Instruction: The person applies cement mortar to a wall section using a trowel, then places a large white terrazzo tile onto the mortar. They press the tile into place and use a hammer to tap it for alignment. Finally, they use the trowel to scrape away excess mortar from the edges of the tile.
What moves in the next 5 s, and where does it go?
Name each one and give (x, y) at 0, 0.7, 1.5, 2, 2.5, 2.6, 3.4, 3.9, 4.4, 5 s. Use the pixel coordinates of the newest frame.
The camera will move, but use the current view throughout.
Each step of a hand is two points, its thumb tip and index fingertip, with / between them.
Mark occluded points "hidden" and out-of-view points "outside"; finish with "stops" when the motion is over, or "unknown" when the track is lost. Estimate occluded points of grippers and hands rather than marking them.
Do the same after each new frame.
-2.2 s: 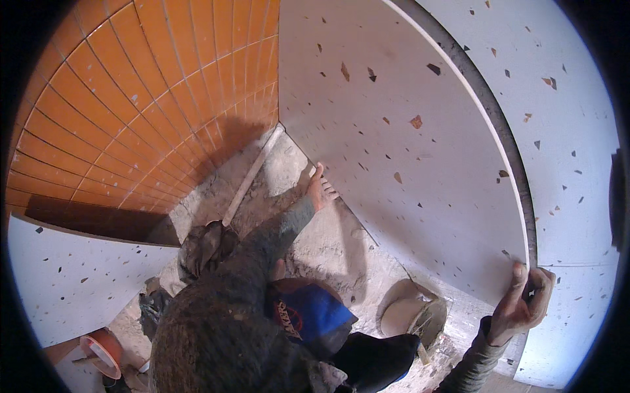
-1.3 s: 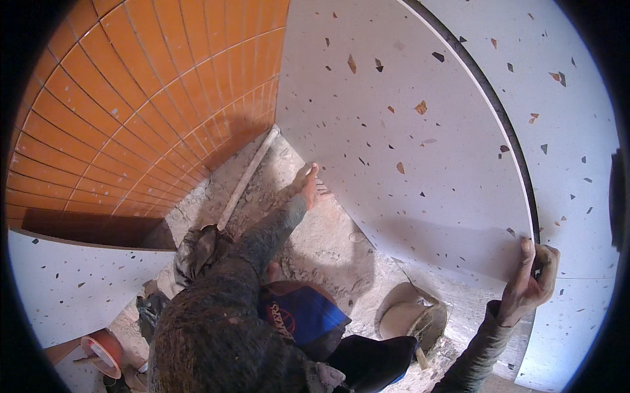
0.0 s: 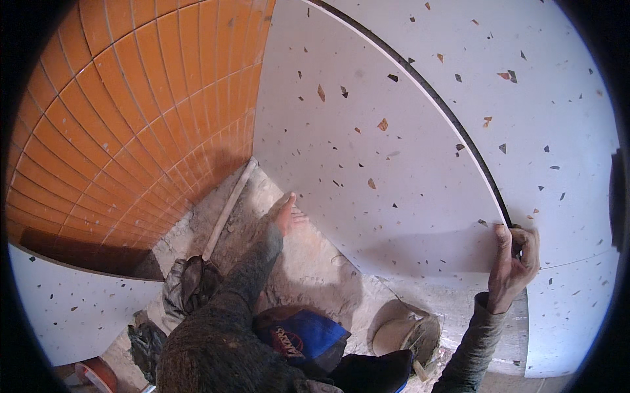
large white terrazzo tile: (369, 147) (390, 163) (425, 209) (432, 215) (439, 217) (440, 218) (409, 200) (414, 211) (409, 209) (413, 203)
left hand: (291, 193)/(299, 208) (365, 177)/(327, 124) (364, 163)/(326, 112) (365, 159)/(320, 109) (399, 203)/(376, 136) (416, 234)/(426, 177) (407, 212)/(403, 195) (418, 228)/(418, 218) (404, 222)/(423, 230) (413, 226)/(423, 221)
right hand: (502, 225)/(508, 238) (498, 230)/(510, 234) (476, 275)/(473, 277) (477, 269)/(475, 270) (477, 269)/(476, 267) (475, 269)/(475, 264) (374, 305)/(376, 297) (330, 263)/(334, 250) (348, 277)/(354, 274) (348, 272)/(355, 271)

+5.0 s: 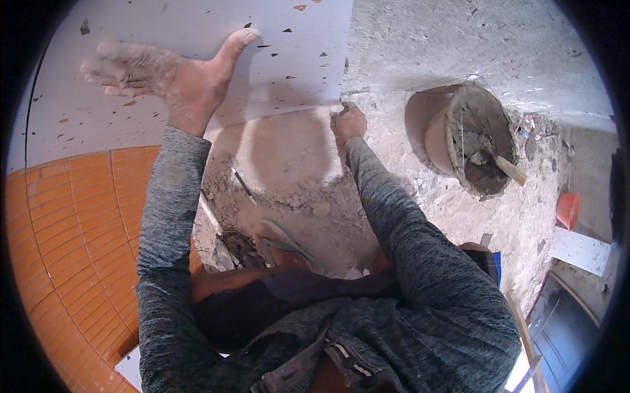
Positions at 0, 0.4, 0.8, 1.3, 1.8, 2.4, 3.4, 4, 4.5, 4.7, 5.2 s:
large white terrazzo tile: (187, 44) (195, 41) (187, 43) (196, 11) (196, 9) (192, 23) (226, 60) (130, 197) stops
left hand: (234, 44)/(242, 23) (248, 38)/(233, 35) (253, 31)/(205, 4) (341, 52)/(350, 41) (325, 44)/(338, 33) (331, 56)/(355, 47) outside (279, 132)/(302, 109) (239, 271)/(226, 265) (265, 288)/(251, 286) (293, 297)/(279, 292)
right hand: (336, 115)/(345, 106) (335, 115)/(343, 106) (333, 114)/(341, 104) (335, 112)/(344, 106) (334, 109)/(341, 99) (330, 112)/(341, 101) (413, 211)/(413, 199) (446, 265)/(448, 266) (413, 202)/(414, 204) (402, 168)/(404, 171) (313, 165)/(324, 162)

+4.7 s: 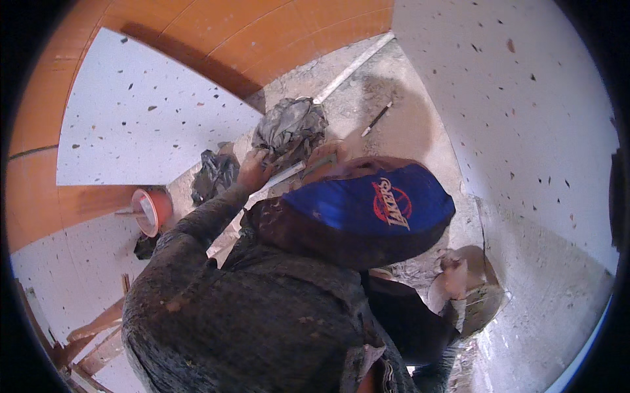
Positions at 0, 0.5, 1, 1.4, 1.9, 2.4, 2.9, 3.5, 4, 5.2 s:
left hand: (273, 167)/(268, 150) (263, 195)/(262, 178) (258, 214)/(251, 204) (267, 265)/(256, 259) (224, 263)/(216, 257) (132, 336)/(116, 335) unknown
right hand: (443, 256)/(439, 258) (444, 190)/(450, 200) (443, 172)/(433, 181) (452, 141)/(455, 148) (429, 158)/(436, 155) (258, 190)/(269, 175) (236, 200)/(243, 183) (237, 190)/(243, 170) (292, 148)/(299, 136) (340, 133)/(339, 112)

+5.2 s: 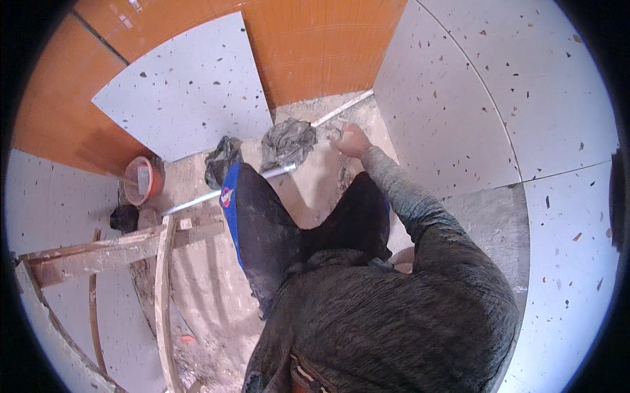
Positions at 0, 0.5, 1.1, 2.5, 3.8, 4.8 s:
rubber mallet with wooden handle: hidden outside (320, 158) (434, 198) (479, 164) (372, 228)
right hand: (331, 136)/(332, 127) (353, 150)/(353, 140) (324, 196)/(338, 157) (413, 228)/(423, 229) (475, 196)/(486, 202) (368, 257)/(377, 255)

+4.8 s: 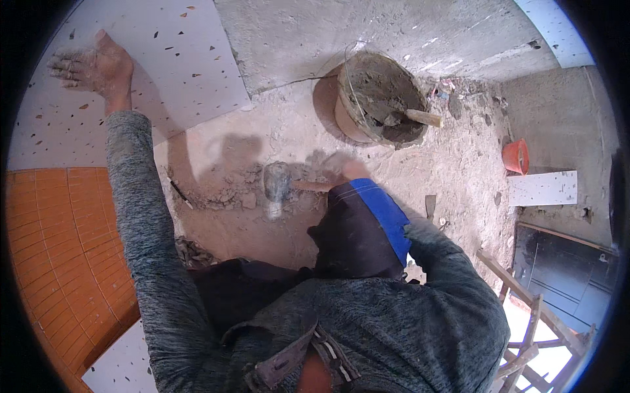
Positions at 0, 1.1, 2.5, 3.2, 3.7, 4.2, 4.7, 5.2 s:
metal putty knife: (430, 209) (426, 212) (169, 154) (161, 153) (157, 153) (166, 152) (158, 153) (161, 155)
left hand: (107, 28)/(59, 56) (105, 45)/(67, 44) (162, 169)/(166, 171) (159, 162)/(166, 161) (160, 154)/(169, 149) (168, 157)/(174, 153) (165, 150)/(171, 151) (165, 158)/(173, 158)
right hand: (328, 173)/(327, 158) (417, 221)/(423, 223) (173, 161)/(179, 163) (164, 154)/(166, 161) (162, 150)/(162, 158) (194, 138)/(194, 138) (242, 84)/(243, 86) (246, 92)/(248, 91)

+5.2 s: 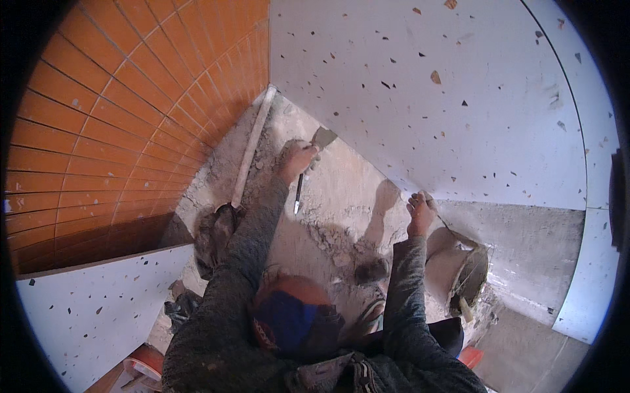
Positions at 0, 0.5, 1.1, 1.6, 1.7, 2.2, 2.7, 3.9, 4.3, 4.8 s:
metal putty knife: (320, 141) (321, 141) (321, 139) (320, 141) (323, 144) (337, 153) (335, 148) stops
left hand: (318, 148)/(319, 153) (318, 155)/(310, 153) (323, 150)/(311, 150) (320, 148)/(307, 148) (326, 150)/(313, 150) (315, 137)/(304, 139) (287, 116)/(278, 115) (310, 114)/(309, 117) (305, 114)/(307, 113) (303, 109)/(304, 110)
right hand: (421, 193)/(420, 192) (344, 186)/(343, 183) (363, 181)/(360, 178) (321, 153)/(315, 157) (322, 156)/(316, 160) (343, 167)/(348, 162) (343, 159)/(342, 159) (349, 153)/(346, 158) stops

